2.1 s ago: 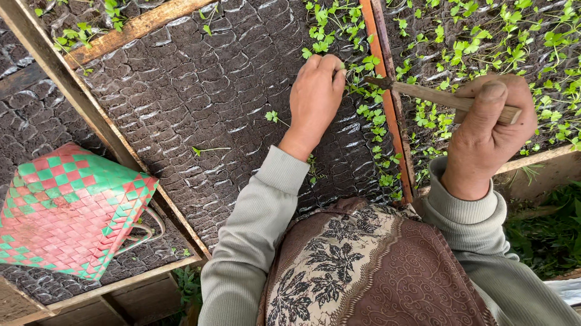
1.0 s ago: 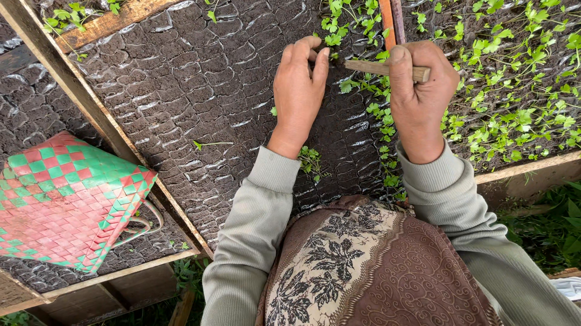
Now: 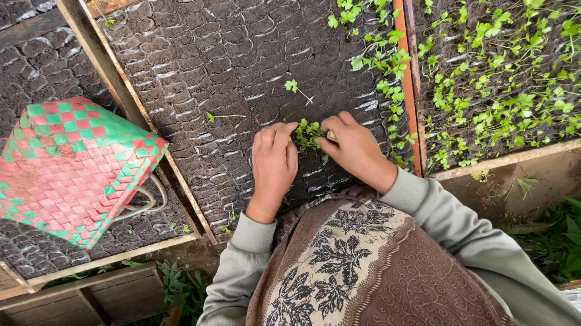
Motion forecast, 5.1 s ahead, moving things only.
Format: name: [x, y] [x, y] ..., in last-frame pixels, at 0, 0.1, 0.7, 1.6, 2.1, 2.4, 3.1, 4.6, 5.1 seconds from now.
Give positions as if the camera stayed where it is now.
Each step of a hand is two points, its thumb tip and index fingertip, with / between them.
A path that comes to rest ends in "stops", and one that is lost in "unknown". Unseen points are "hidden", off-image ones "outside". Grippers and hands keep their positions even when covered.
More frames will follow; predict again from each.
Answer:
wooden-handled planting knife: [330, 135] [337, 136] [375, 118] [429, 67] [409, 52] [446, 70] [426, 65] [433, 72] [406, 70]
small bunch of green seedlings: [309, 135] [311, 137] [338, 115] [343, 110] [343, 110] [351, 109] [350, 83] [350, 67] [349, 69]
left hand: [285, 139]/[296, 123] [283, 140]/[293, 125] [314, 126]/[322, 114] [336, 44]/[334, 44] [336, 57]/[332, 46] [349, 106]/[344, 99] [344, 74]/[339, 72] [348, 80]/[348, 77] [348, 83]/[348, 82]
right hand: [320, 139]/[325, 128] [327, 134]/[325, 128] [351, 125]/[349, 121] [469, 47]/[435, 64] [440, 33]/[417, 51] [496, 48]/[458, 67] [454, 50]/[438, 60] [466, 54]/[446, 77] [419, 54]/[413, 71]

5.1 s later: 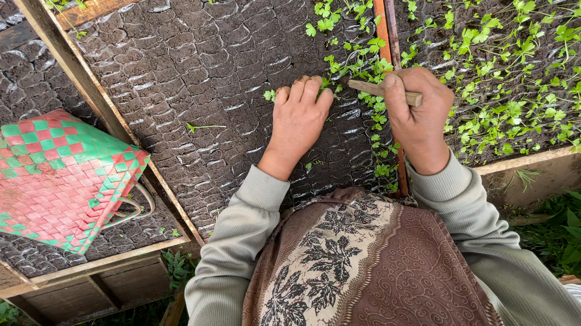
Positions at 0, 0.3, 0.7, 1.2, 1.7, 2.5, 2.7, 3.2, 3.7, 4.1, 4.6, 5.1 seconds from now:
wooden-handled planting knife: [378, 91] [404, 99] [392, 106] [381, 96] [381, 97] [410, 121] [405, 122] [380, 113] [415, 127] [399, 127] [399, 126] [410, 137]
single green seedling: hidden hidden hidden hidden hidden [328, 101] [325, 97] [341, 96] stops
single green seedling: hidden hidden hidden hidden hidden hidden hidden hidden hidden [324, 112] [333, 110] [343, 110]
left hand: [325, 98]/[325, 96] [326, 94]/[323, 94] [323, 93]/[323, 92] [318, 106]/[316, 104] [323, 116]/[320, 118] [329, 107]/[329, 103] [325, 103]/[323, 98] [307, 103]/[311, 93] [315, 121]/[312, 117] [333, 116]/[327, 115] [333, 117]/[329, 113] [266, 125]/[267, 120]
right hand: [390, 75]/[386, 90] [436, 84]/[417, 101] [414, 92]/[405, 115] [403, 79]/[390, 87] [399, 80]/[391, 90] [436, 111]/[420, 122] [433, 111]/[415, 123] [400, 99]/[388, 106] [442, 117]/[429, 129] [420, 117]/[409, 129] [423, 116]/[411, 129] [437, 125]/[423, 140]

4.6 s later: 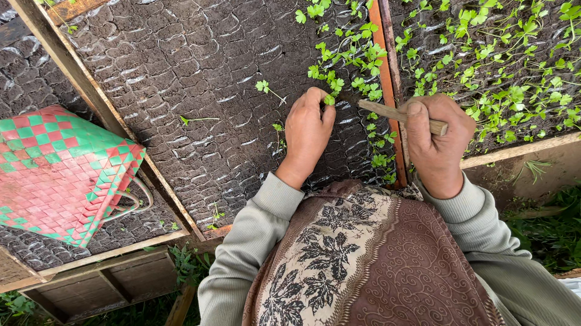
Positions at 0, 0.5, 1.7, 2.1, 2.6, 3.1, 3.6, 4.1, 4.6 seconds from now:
wooden-handled planting knife: [393, 113] [404, 123] [396, 129] [391, 131] [405, 140] [416, 204] [411, 177] [366, 146] [391, 182]
single green seedling: [278, 129] [278, 129] [278, 129] [278, 129] [278, 129] [286, 137] [334, 117] hidden hidden
left hand: [328, 107]/[324, 103] [260, 117]/[260, 111] [332, 114]/[331, 113] [329, 114]/[329, 113] [260, 147]/[262, 144] [287, 144]/[282, 145] [333, 125]/[328, 123] [328, 133]/[321, 123] [213, 227]/[202, 230]
right hand: [417, 102]/[406, 116] [432, 111]/[418, 127] [421, 118]/[410, 126] [416, 118]/[403, 128] [432, 127]/[418, 138] [447, 206]/[432, 208] [437, 169]/[425, 176] [381, 136]/[383, 142] [418, 174]/[409, 184]

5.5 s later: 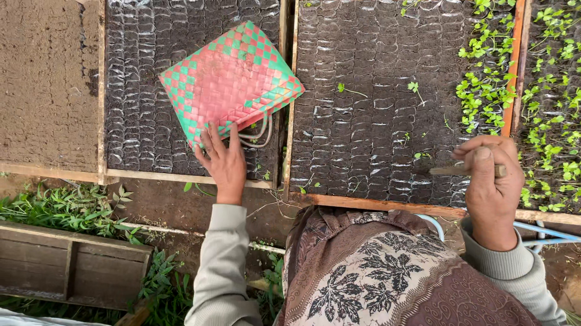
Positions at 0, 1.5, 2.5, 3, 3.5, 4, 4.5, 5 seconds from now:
wooden-handled planting knife: [457, 171] [303, 74] [349, 106] [391, 135] [455, 169] [451, 156] [445, 141] [441, 143]
pink and green woven bag: [229, 83] [252, 85] [256, 95] [238, 78] [244, 86] [249, 87] stops
large bunch of green seedlings: hidden hidden [260, 60] [347, 87] [399, 153] [404, 143] [399, 142] [405, 142]
left hand: [233, 139]/[232, 125] [236, 97]/[228, 110] [208, 93]/[207, 77] [194, 90]/[178, 71] [310, 131]/[297, 120] [425, 168]/[425, 157] [407, 167]/[404, 160] [407, 166]/[406, 159]
right hand: [484, 148]/[463, 169] [240, 65]/[242, 69] [265, 72]/[260, 55] [358, 90]/[365, 78] [432, 166]/[443, 162] [439, 155]/[437, 148] [432, 146]/[434, 142] [429, 146]/[429, 143]

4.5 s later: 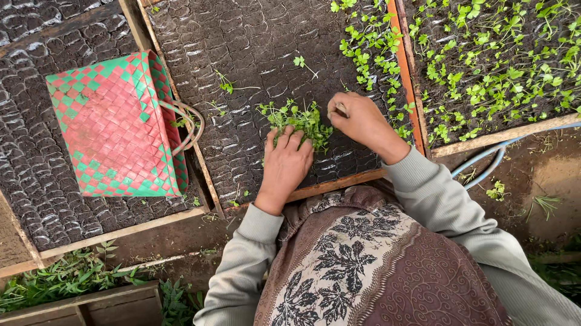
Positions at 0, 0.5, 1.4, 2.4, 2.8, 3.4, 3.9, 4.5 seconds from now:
wooden-handled planting knife: [340, 108] [338, 112] [447, 137] [425, 100] [418, 103] [449, 113] [421, 110] [430, 118]
left hand: [313, 148]/[308, 142] [313, 146]/[310, 140] [359, 98]/[360, 99] [357, 96]/[355, 98] [344, 112]/[348, 108] [352, 118]/[351, 116] [358, 113]/[356, 106] [268, 111]/[271, 99]
right hand: [331, 117]/[332, 112] [328, 119]/[327, 115] [479, 97]/[447, 113] [443, 86]/[433, 101] [433, 91]/[425, 105] [472, 98]/[458, 112] [433, 96]/[426, 108] [448, 105]/[440, 124]

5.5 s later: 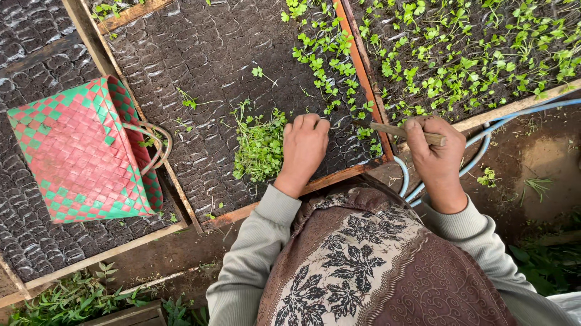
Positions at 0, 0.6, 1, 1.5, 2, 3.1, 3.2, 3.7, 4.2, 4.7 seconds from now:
wooden-handled planting knife: [398, 132] [365, 120] [383, 123] [392, 131] [403, 131] [373, 128] [382, 129] [388, 134] [394, 141] [398, 142]
left hand: [324, 132]/[324, 129] [320, 119]/[320, 115] [208, 112]/[209, 108] [183, 101]/[181, 102] [209, 102]/[209, 102] [324, 131]/[321, 127] [286, 126]/[286, 121] [230, 119]/[232, 121] [277, 135]/[276, 135] [332, 130]/[328, 132]
right hand: [414, 123]/[415, 136] [371, 109]/[376, 119] [395, 110]/[412, 137] [403, 121]/[411, 141] [413, 121]/[413, 130] [380, 120]/[383, 130] [391, 117]/[395, 132] [399, 121]/[414, 146] [406, 127]/[417, 152] [411, 133]/[414, 145]

